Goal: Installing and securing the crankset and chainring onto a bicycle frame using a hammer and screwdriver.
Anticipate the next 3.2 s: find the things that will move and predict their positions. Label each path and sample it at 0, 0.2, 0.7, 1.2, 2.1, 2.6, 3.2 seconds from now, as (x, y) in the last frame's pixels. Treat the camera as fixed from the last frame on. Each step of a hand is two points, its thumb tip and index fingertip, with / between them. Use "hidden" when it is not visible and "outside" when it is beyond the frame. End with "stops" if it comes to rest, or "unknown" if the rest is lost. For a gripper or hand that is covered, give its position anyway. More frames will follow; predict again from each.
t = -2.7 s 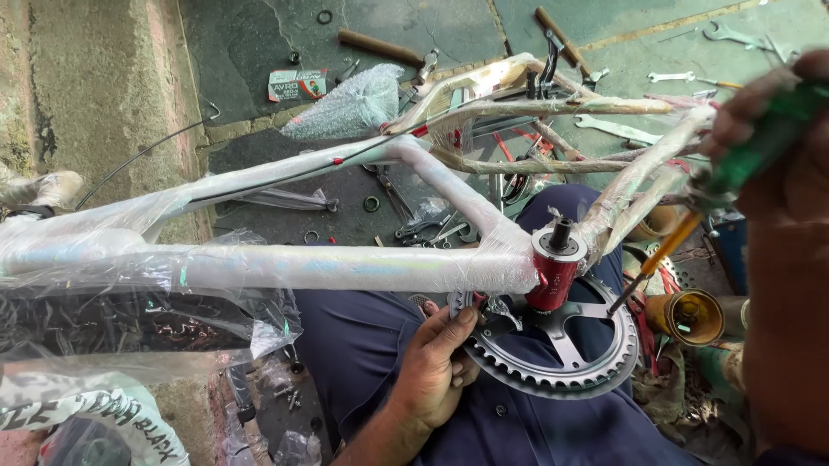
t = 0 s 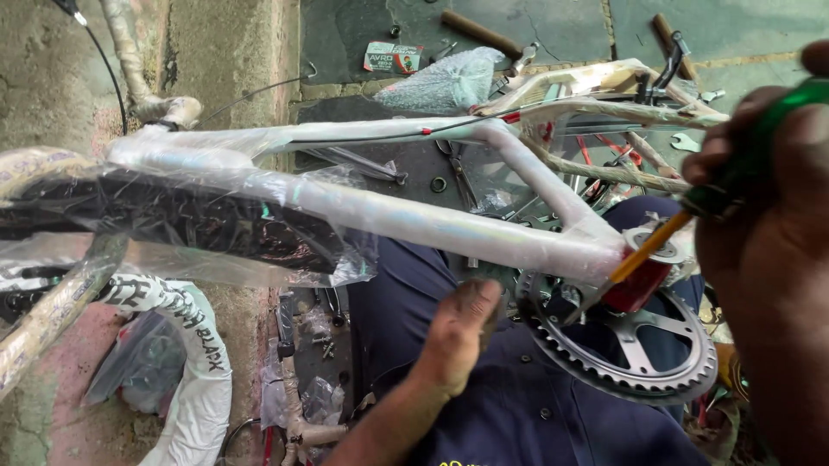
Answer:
green-handled screwdriver: hidden (685, 199) (691, 207) (688, 207) (675, 206) (678, 210) (664, 204)
left hand: (494, 285)/(494, 315) (528, 302)/(526, 329) (546, 312)/(531, 340) (546, 311)/(534, 339) (543, 314)/(532, 337) (543, 315)/(535, 337) (520, 304)/(517, 319)

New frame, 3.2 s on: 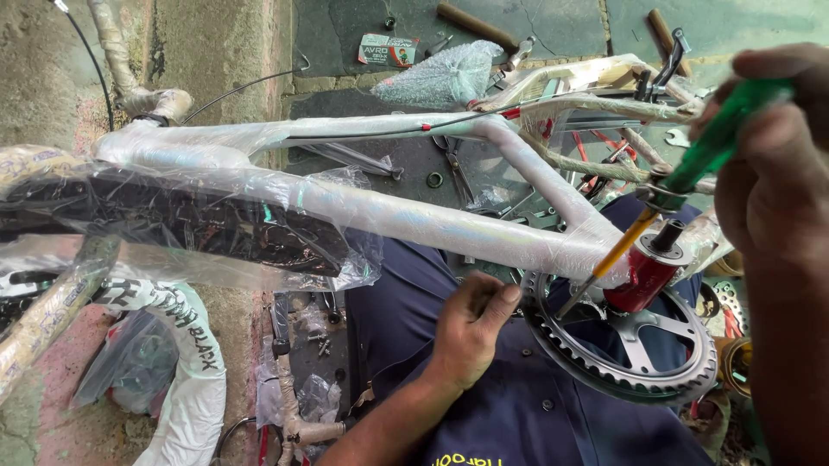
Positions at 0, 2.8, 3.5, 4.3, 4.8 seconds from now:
green-handled screwdriver: (667, 194) (743, 203) (685, 202) (657, 191) (665, 192)
left hand: (521, 295)/(517, 310) (524, 277)/(524, 308) (551, 319)/(535, 336) (552, 317)/(540, 336) (554, 318)/(548, 335)
right hand: (804, 109)/(751, 78) outside/(824, 130) (745, 157)/(776, 92) (715, 131)/(715, 54) (786, 139)/(745, 83)

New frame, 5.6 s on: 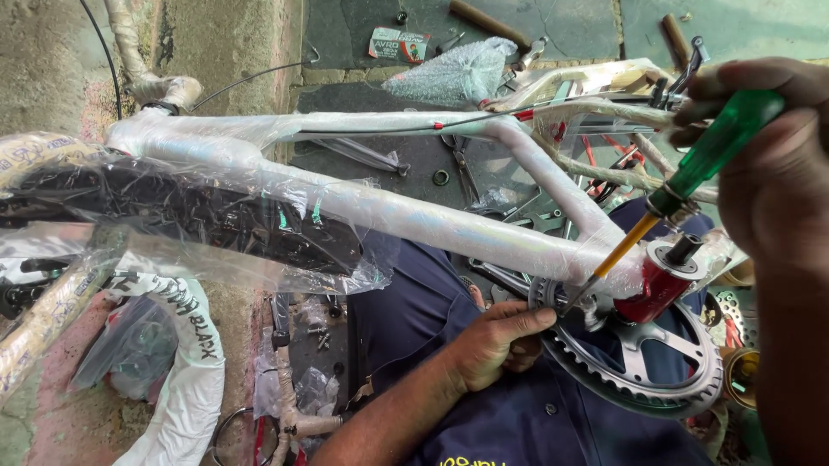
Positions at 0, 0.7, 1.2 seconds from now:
right hand: (803, 124)/(747, 95) (807, 123)/(740, 87) (753, 130)/(746, 95)

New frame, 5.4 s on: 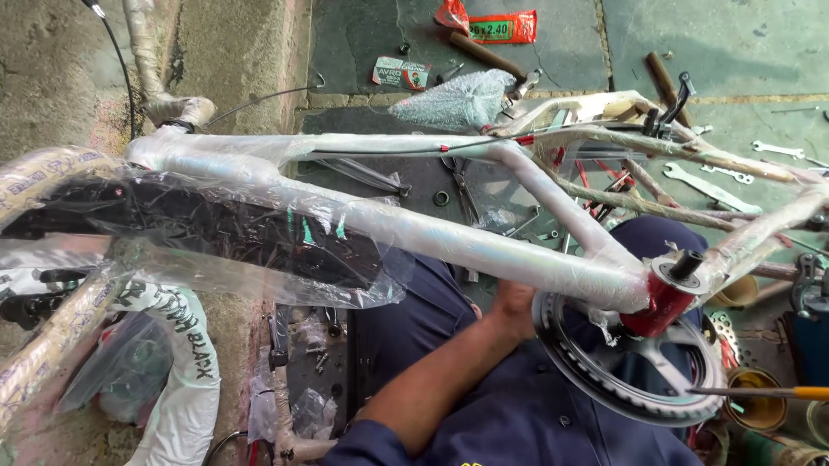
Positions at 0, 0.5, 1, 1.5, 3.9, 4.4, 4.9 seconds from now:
green-handled screwdriver: hidden hidden (716, 248) (746, 267) hidden hidden (718, 297)
crankset with toothed chainring: (631, 349) (638, 352) (629, 345) (628, 348) (645, 377) (631, 375) (631, 375)
black chain guard rings: (626, 361) (633, 363) (623, 357) (620, 360) (623, 386) (611, 385) (609, 385)
left hand: (552, 264)/(565, 264) (517, 378)/(512, 351) outside/(565, 446) (576, 434)/(580, 394) (575, 428)/(576, 369) (561, 394)/(545, 337) (554, 396)/(537, 332)

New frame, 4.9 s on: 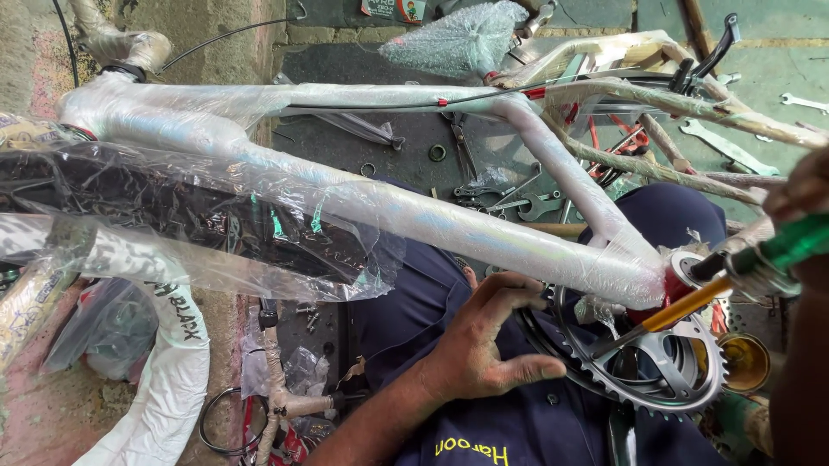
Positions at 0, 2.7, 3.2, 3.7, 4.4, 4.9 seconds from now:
white plastic-wrapped bicycle frame: (466, 232) hidden (458, 253) (467, 258) (504, 135) outside
crankset with toothed chainring: (641, 347) (641, 347) (643, 368) (652, 384) (708, 318) outside
black chain guard rings: (606, 349) (586, 343) (573, 363) (565, 365) (688, 364) (250, 200)
left hand: (557, 377)/(541, 306) (314, 325)/(305, 321) (499, 412)/(528, 383) (557, 459)/(571, 415) outside (158, 267)/(169, 257)

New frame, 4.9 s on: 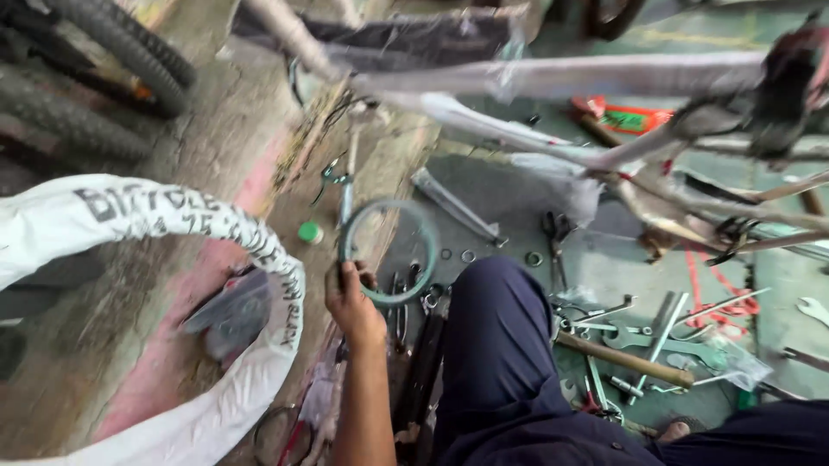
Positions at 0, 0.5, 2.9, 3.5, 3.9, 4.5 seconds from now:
white plastic-wrapped bicycle frame: (602, 115) (575, 32) (576, 98) (579, 93) (563, 94) (541, 95)
crankset with toothed chainring: (791, 177) (779, 19) (663, 112) (716, 92) (687, 104) (652, 118)
black chain guard rings: (390, 251) (400, 329) hidden hidden hidden hidden
wooden-handled hammer: (615, 356) (615, 356) hidden (653, 289) (826, 190) outside
left hand: (350, 265)/(357, 261) (377, 312)/(382, 320) (575, 67)/(576, 39) (598, 53)/(593, 31) unknown

